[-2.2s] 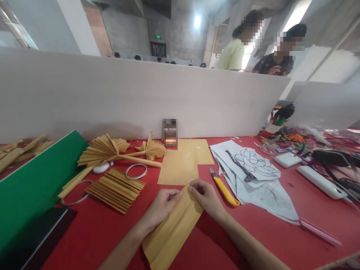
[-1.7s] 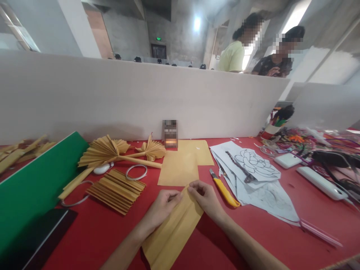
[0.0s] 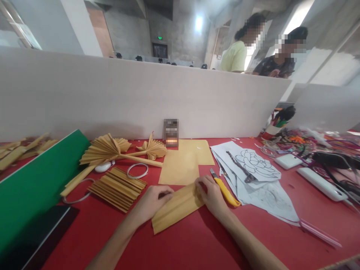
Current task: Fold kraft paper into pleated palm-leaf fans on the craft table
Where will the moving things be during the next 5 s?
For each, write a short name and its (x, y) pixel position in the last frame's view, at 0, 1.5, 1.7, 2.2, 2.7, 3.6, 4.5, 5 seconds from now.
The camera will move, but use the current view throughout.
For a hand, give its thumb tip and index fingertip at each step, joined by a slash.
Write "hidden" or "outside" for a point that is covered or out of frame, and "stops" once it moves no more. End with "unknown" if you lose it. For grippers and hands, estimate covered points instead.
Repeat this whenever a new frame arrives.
pleated kraft paper strip: (178, 207) (179, 208) (176, 210) (176, 215) (176, 212) (180, 208) (190, 206) (182, 223)
left hand: (174, 194)/(177, 198) (155, 210)/(168, 204) (160, 204)/(165, 200) (162, 205)/(163, 205) (162, 204)/(164, 205) (159, 204)/(164, 207) (179, 198)/(182, 199) (193, 192)/(197, 197)
right hand: (198, 183)/(195, 185) (185, 199)/(183, 199) (171, 199)/(169, 200) (174, 201)/(171, 204) (174, 196)/(171, 202) (189, 190)/(186, 195) (200, 191)/(198, 192) (195, 190)/(195, 182)

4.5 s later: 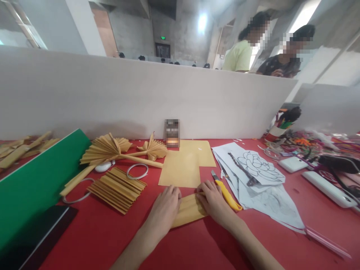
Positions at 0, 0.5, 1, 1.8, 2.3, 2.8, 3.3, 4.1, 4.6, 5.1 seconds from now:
pleated kraft paper strip: (189, 209) (181, 227) (178, 184) (182, 196) (182, 203) (182, 206) (183, 210) (178, 195) (174, 216) (176, 216)
left hand: (178, 200)/(181, 201) (193, 195)/(197, 200) (170, 182)/(164, 174) (175, 191)/(175, 186) (177, 193)/(177, 192) (176, 192)/(179, 195) (178, 194)/(180, 197) (164, 184)/(165, 183) (183, 198)/(184, 205) (188, 191)/(189, 194)
right hand: (200, 193)/(198, 194) (195, 192)/(195, 184) (185, 207)/(177, 196) (193, 188)/(191, 194) (184, 192)/(182, 196) (182, 192)/(181, 198) (182, 195)/(182, 199) (197, 186)/(197, 189) (192, 194)/(192, 194) (189, 190)/(190, 191)

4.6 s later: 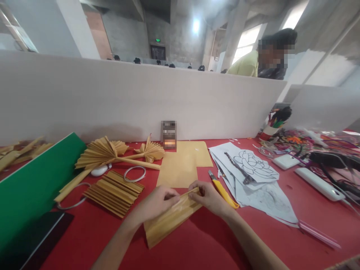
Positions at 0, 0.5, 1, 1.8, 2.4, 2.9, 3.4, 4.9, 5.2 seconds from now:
pleated kraft paper strip: (173, 217) (175, 217) (172, 216) (183, 203) (181, 201) (182, 208) (178, 205) (181, 213) (177, 210)
left hand: (181, 199)/(183, 206) (187, 192)/(188, 195) (182, 193)/(183, 194) (170, 203)/(170, 205) (167, 201)/(166, 199) (171, 201)/(171, 200) (167, 194)/(167, 201) (182, 211)/(182, 211) (176, 202)/(176, 206)
right hand: (190, 195)/(190, 194) (187, 191)/(189, 192) (190, 185)/(189, 185) (198, 177)/(198, 182) (198, 179)/(196, 181) (180, 195)/(178, 201) (189, 191)/(186, 198) unknown

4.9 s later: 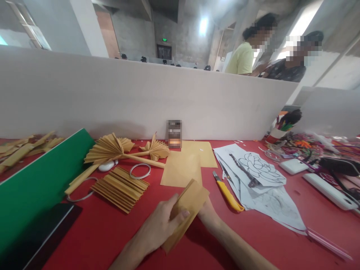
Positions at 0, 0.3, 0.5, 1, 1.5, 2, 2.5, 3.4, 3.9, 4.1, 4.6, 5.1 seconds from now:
pleated kraft paper strip: (186, 212) (182, 208) (180, 214) (183, 225) (182, 222) (191, 224) (193, 228) (194, 230) (192, 230) (189, 230) (180, 230) (179, 231)
left hand: (188, 210)/(186, 210) (181, 201)/(180, 205) (179, 196)/(182, 206) (183, 198)/(186, 196) (180, 194)/(182, 203) (180, 193)/(179, 204) (179, 193)/(180, 204) (182, 194)/(179, 190) (181, 194)/(181, 194) (181, 195)/(179, 191) stops

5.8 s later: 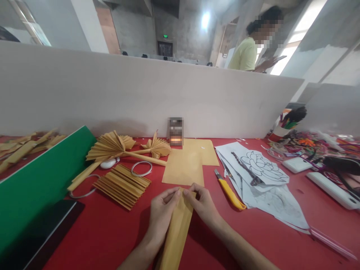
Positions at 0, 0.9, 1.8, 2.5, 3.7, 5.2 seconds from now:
pleated kraft paper strip: (178, 229) (181, 231) (184, 224) (181, 206) (188, 204) (190, 205)
left hand: (182, 191)/(181, 190) (187, 194)/(182, 184) (190, 207)/(190, 188) (180, 189)/(181, 186) (187, 197)/(188, 198) (189, 200)/(191, 200)
right hand: (185, 190)/(189, 198) (185, 191)/(184, 196) (194, 181)/(193, 186) (181, 196)/(178, 195) (183, 196)/(185, 202) (184, 198)/(187, 201)

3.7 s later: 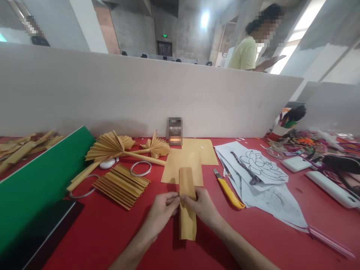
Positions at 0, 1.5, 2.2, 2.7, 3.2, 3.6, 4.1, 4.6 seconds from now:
pleated kraft paper strip: (187, 204) (189, 205) (192, 212) (191, 216) (189, 223) (188, 225) (186, 228) (185, 230)
left hand: (185, 196)/(187, 197) (187, 200)/(190, 200) (188, 201)/(190, 203) (187, 201)/(187, 212) (186, 199)/(188, 205) (186, 200)/(188, 203) (186, 198)/(186, 207) (185, 198)/(186, 208)

